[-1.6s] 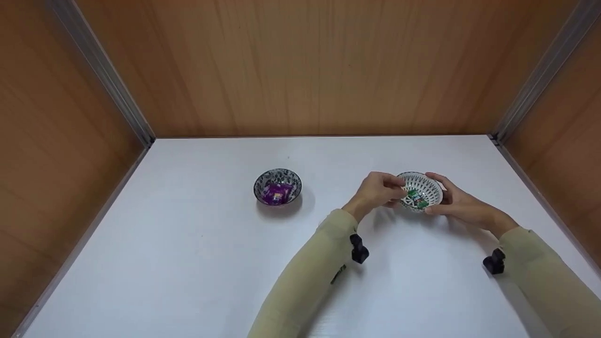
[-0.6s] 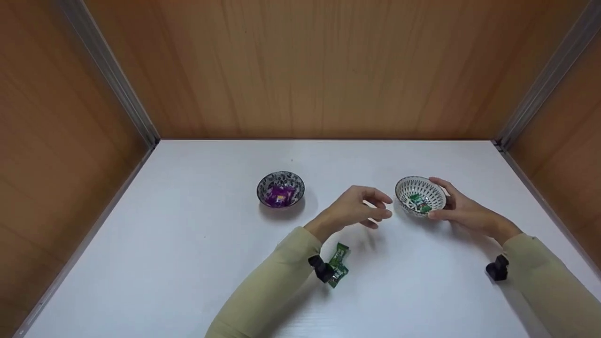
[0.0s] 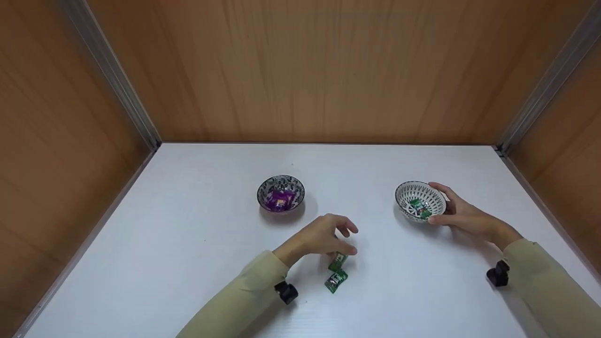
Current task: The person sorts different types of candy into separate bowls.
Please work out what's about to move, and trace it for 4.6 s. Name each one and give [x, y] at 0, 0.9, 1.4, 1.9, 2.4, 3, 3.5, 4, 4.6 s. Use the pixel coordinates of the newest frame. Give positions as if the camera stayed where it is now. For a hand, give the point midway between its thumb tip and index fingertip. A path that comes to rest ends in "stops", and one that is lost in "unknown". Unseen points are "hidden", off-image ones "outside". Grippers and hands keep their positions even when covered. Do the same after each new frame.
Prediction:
light green wrapped candy: [337, 261] [338, 257] [337, 253] [339, 246] [346, 239] [361, 233] [373, 216] [384, 206] [409, 198]
left hand: [353, 244] [338, 263] [339, 263] [342, 258] [352, 251] [369, 244] [384, 224] [394, 214] [404, 203]

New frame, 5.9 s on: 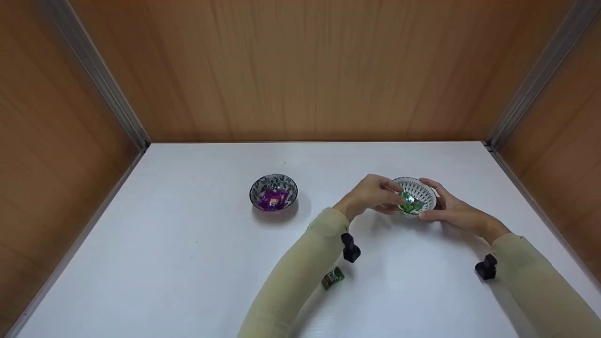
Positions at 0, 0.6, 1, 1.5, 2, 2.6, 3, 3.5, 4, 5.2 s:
dark green wrapped candy: [332, 278] [332, 278] [332, 278] [334, 276] [335, 279] [340, 282] [345, 281] [359, 273] [375, 259] [401, 206]
left hand: [400, 199] [396, 218] [367, 261] [335, 281] [332, 284] [337, 288] [340, 289] [356, 280] [371, 264] [395, 210]

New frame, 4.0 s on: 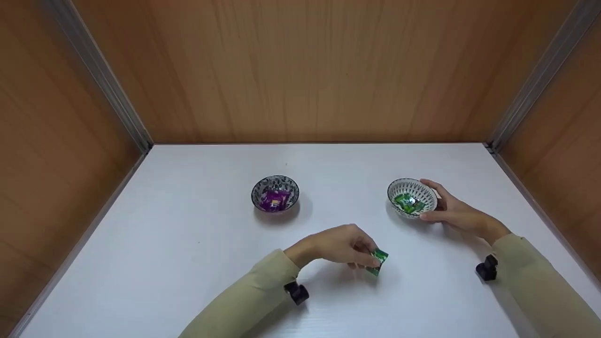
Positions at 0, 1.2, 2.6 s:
dark green wrapped candy: [377, 261] [402, 208] [410, 202]
left hand: [372, 266] [396, 212] [398, 197]

